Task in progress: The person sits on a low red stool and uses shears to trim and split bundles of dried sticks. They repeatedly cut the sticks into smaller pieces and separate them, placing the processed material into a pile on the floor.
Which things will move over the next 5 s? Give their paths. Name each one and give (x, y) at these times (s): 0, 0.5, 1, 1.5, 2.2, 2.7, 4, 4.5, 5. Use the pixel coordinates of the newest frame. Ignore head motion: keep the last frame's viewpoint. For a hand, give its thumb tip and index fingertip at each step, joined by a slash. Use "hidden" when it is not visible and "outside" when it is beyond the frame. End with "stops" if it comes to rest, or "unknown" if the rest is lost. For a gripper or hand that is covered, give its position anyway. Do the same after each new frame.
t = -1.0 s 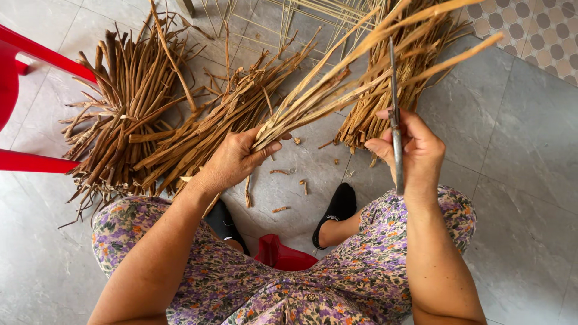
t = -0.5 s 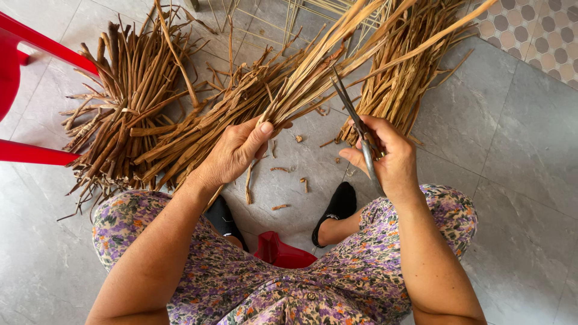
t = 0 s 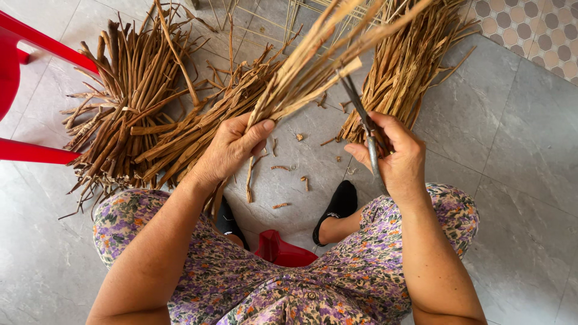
metal shears: (367, 125) (359, 132) (357, 131) (355, 128) (390, 123) (442, 102) (438, 103) (420, 109) (426, 102)
handful of long pale dried sticks: (294, 83) (300, 92) (300, 91) (299, 92) (293, 93) (292, 93) (277, 87) (278, 91) (280, 81)
left hand: (270, 124)/(268, 140) (278, 133)/(276, 137) (269, 124)/(264, 150) (270, 125)/(262, 151) (268, 125)/(258, 146) (262, 126)/(253, 148) (244, 118)/(233, 146) (248, 120)/(237, 144) (249, 110)/(242, 140)
right hand: (348, 147)/(368, 116) (341, 154)/(353, 124) (341, 155)/(353, 125) (340, 154)/(354, 125) (362, 140)/(376, 120) (422, 118)/(417, 102) (419, 121)/(414, 102) (395, 127)/(398, 113) (406, 118)/(405, 102)

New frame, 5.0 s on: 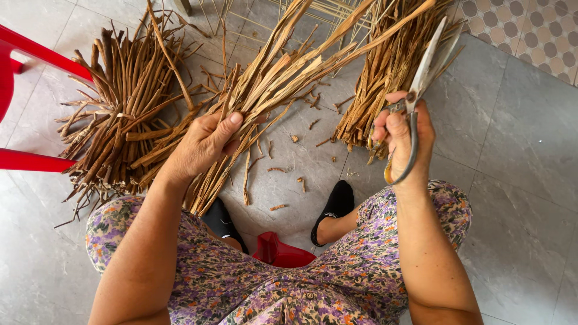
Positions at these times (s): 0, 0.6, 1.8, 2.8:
metal shears: (412, 97) (338, 128) (307, 129) (486, 145)
handful of long pale dried sticks: (266, 83) (267, 76) (209, 96) (455, 123)
left hand: (237, 113)/(233, 143) (253, 106)/(254, 124) (237, 91)/(241, 91) (394, 199)/(399, 163)
right hand: (393, 114)/(392, 98) (320, 152)/(332, 118) (291, 172)/(304, 119) (446, 139)/(459, 121)

